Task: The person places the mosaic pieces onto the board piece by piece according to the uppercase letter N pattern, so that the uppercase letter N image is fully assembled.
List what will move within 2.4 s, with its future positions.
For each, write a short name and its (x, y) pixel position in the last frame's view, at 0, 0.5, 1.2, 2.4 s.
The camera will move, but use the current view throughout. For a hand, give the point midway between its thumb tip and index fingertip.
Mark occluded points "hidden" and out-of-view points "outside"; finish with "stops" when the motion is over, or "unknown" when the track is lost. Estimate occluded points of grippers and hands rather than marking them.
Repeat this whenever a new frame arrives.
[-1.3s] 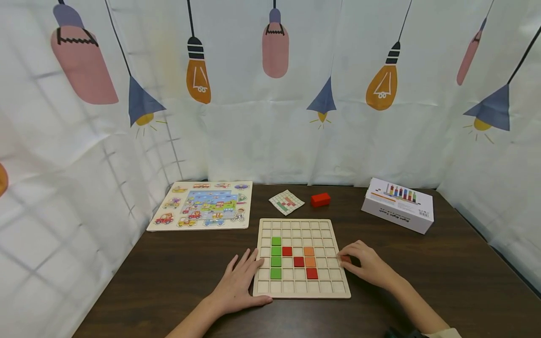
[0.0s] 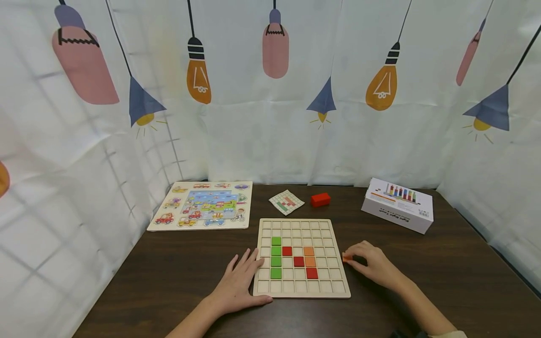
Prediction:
orange square mosaic tile: (347, 258) (339, 252) (318, 244) hidden
right hand: (340, 264) (330, 258) (309, 250) unknown

